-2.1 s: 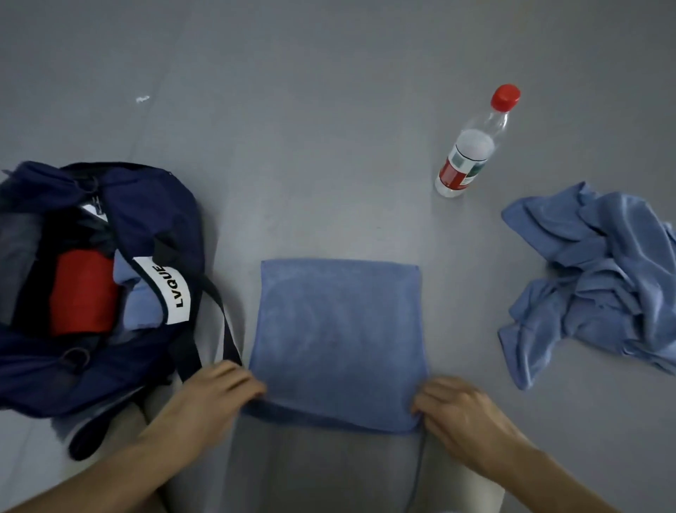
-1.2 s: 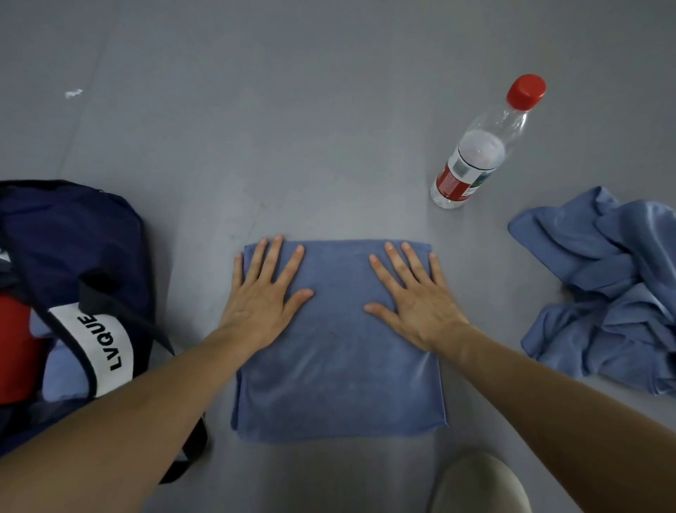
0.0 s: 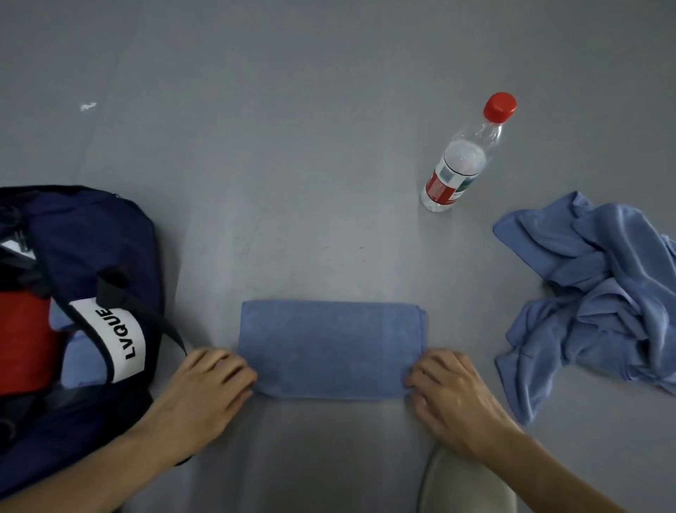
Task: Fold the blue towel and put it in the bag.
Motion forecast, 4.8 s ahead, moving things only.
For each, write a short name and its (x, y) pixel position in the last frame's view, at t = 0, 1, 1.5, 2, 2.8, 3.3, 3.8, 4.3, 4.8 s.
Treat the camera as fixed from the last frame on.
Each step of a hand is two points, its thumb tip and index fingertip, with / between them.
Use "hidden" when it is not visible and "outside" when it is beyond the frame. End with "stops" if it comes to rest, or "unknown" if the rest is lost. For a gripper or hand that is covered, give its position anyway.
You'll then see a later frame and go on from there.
blue towel: (332, 350) (335, 331) (339, 316) (324, 340) (317, 342) (318, 335) (326, 284) (321, 281) (322, 273)
left hand: (246, 392)/(246, 385) (283, 300)/(288, 279) (261, 288)/(268, 280) (282, 347)/(264, 340) (321, 292)/(332, 256) (338, 312)/(335, 273) (309, 348)/(332, 312) (330, 352)/(329, 329) (317, 326)/(320, 308)
right hand: (419, 397)/(413, 390) (403, 307)/(394, 288) (415, 308)/(407, 302) (379, 354)/(386, 357) (345, 411)/(325, 373) (344, 396)/(321, 380) (343, 355)/(328, 332) (345, 353)/(339, 336) (338, 332)/(339, 324)

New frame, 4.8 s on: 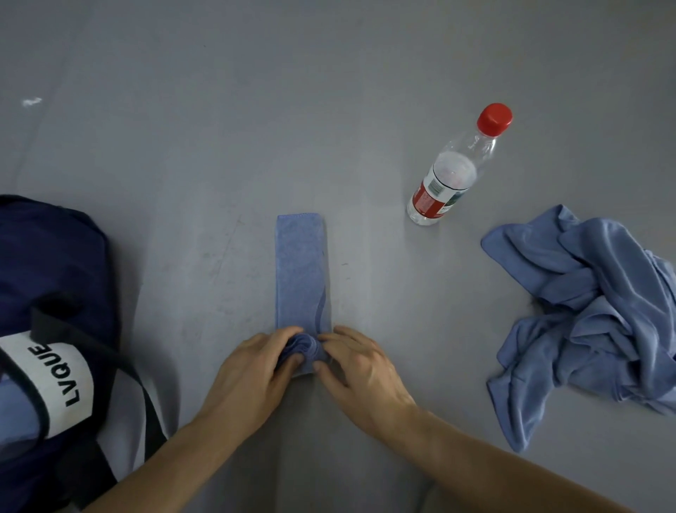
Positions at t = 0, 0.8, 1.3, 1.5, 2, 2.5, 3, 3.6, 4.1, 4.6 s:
blue towel: (302, 294) (301, 283) (302, 284) (296, 283) (297, 285) (298, 279) (297, 319) (292, 310) (282, 295) (37, 163)
left hand: (298, 354)/(301, 333) (301, 348)/(301, 326) (297, 352)/(296, 313) (301, 333)/(299, 315) (296, 305)/(286, 309) (300, 338)/(291, 286) (291, 338)/(288, 328) (296, 328)/(284, 296) (282, 312)/(265, 313) outside/(47, 138)
right hand: (320, 361)/(321, 351) (319, 351)/(315, 320) (323, 351)/(317, 317) (316, 339)/(315, 305) (324, 330)/(317, 301) (313, 318)/(308, 275) (306, 339)/(310, 311) (309, 336)/(305, 294) (284, 318)/(300, 302) (8, 176)/(84, 157)

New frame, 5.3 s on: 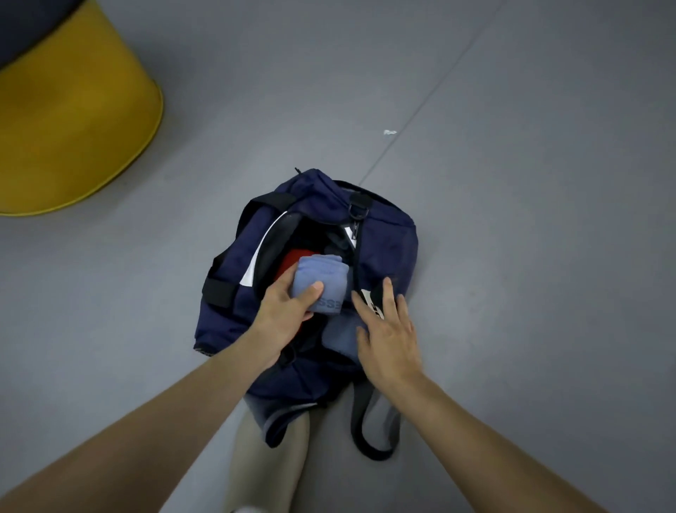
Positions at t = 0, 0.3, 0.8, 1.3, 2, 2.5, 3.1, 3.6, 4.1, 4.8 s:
blue towel: (322, 282) (317, 305) (324, 322) (324, 325) (325, 319) hidden hidden hidden hidden (311, 325)
left hand: (321, 283)/(317, 262) (316, 309)/(296, 275) (322, 323)/(312, 306) (316, 326)/(305, 296) (311, 336)/(319, 308) outside outside outside outside unknown
right hand: (366, 326)/(357, 286) (381, 340)/(372, 291) (384, 343)/(380, 287) (377, 348)/(373, 287) (371, 345)/(366, 304) outside outside outside outside unknown

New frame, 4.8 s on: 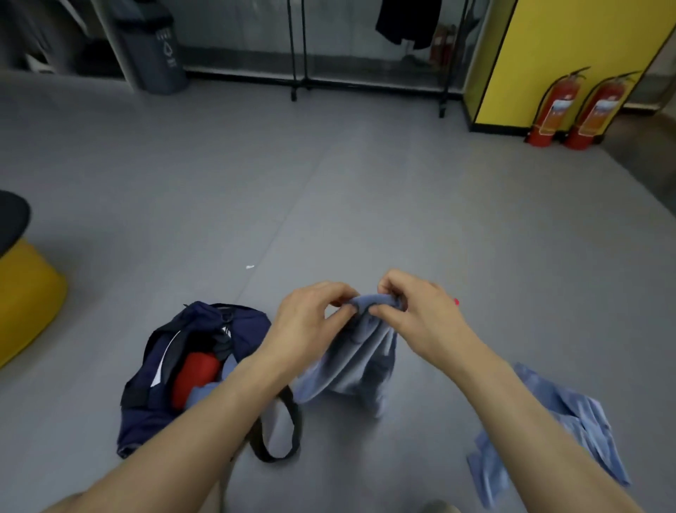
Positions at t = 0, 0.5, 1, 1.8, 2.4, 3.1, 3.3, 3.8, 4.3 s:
blue towel: (354, 354) (318, 359) (329, 366) (349, 356) (349, 351) (387, 218) (381, 281) (359, 374) (358, 390)
left hand: (352, 303)/(358, 299) (309, 304)/(308, 303) (314, 304)/(317, 305) (290, 293)/(300, 291) (287, 286)/(291, 289) (305, 193)/(314, 186) (312, 298)/(318, 292) (314, 452)/(316, 441) (335, 380)/(335, 372)
right hand: (377, 307)/(391, 307) (315, 316)/(332, 314) (332, 313)/(347, 315) (417, 301)/(405, 301) (432, 294)/(423, 302) (490, 202)/(480, 194) (459, 318)/(449, 309) (399, 471)/(396, 463) (393, 382)/(393, 382)

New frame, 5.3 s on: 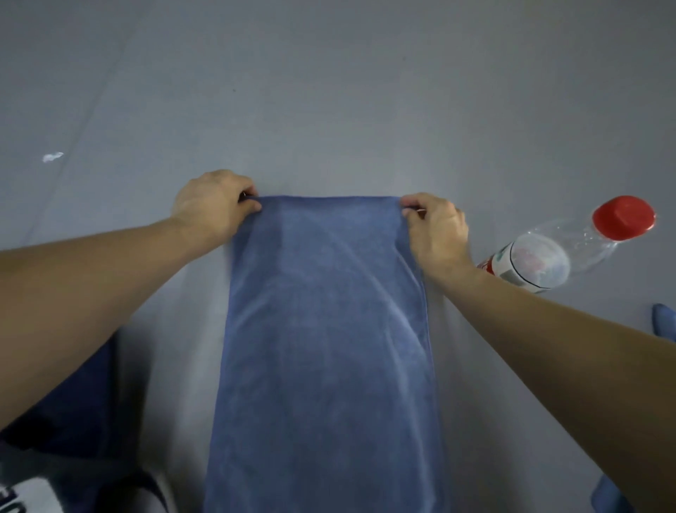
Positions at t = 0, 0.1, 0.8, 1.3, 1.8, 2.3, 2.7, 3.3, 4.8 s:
blue towel: (330, 360) (328, 370) outside outside outside (353, 495) (359, 509) outside (357, 498)
left hand: (255, 202)/(251, 200) (240, 204)/(239, 203) outside outside (319, 423)/(305, 360) (254, 364)/(255, 353) (228, 422)/(234, 424) (325, 508)/(329, 445) outside
right hand: (414, 209)/(402, 205) (420, 205)/(412, 192) outside outside (393, 447)/(398, 374) (458, 370)/(439, 350) (512, 443)/(491, 426) outside/(364, 462) outside

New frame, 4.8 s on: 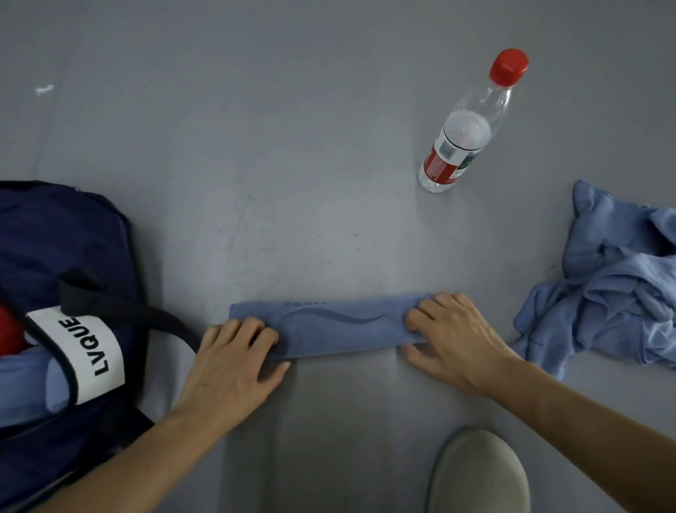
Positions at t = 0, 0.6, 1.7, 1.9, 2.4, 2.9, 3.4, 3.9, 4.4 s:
blue towel: (336, 327) (330, 310) (318, 277) (319, 274) (319, 272) (325, 299) (325, 289) (323, 308) (318, 305)
left hand: (279, 365)/(266, 351) (323, 286)/(319, 247) (323, 307)/(320, 288) (327, 305)/(320, 285) (329, 349)/(319, 291) (322, 329)/(315, 310) (326, 323)/(315, 280) (323, 329)/(318, 300) (310, 295)/(290, 297)
right hand: (414, 340)/(421, 335) (369, 357)/(355, 324) (333, 307)/(345, 308) (338, 337)/(335, 295) (347, 337)/(335, 291) (340, 335)/(348, 309) (336, 332)/(336, 283) (327, 337)/(327, 299) (315, 307)/(320, 279)

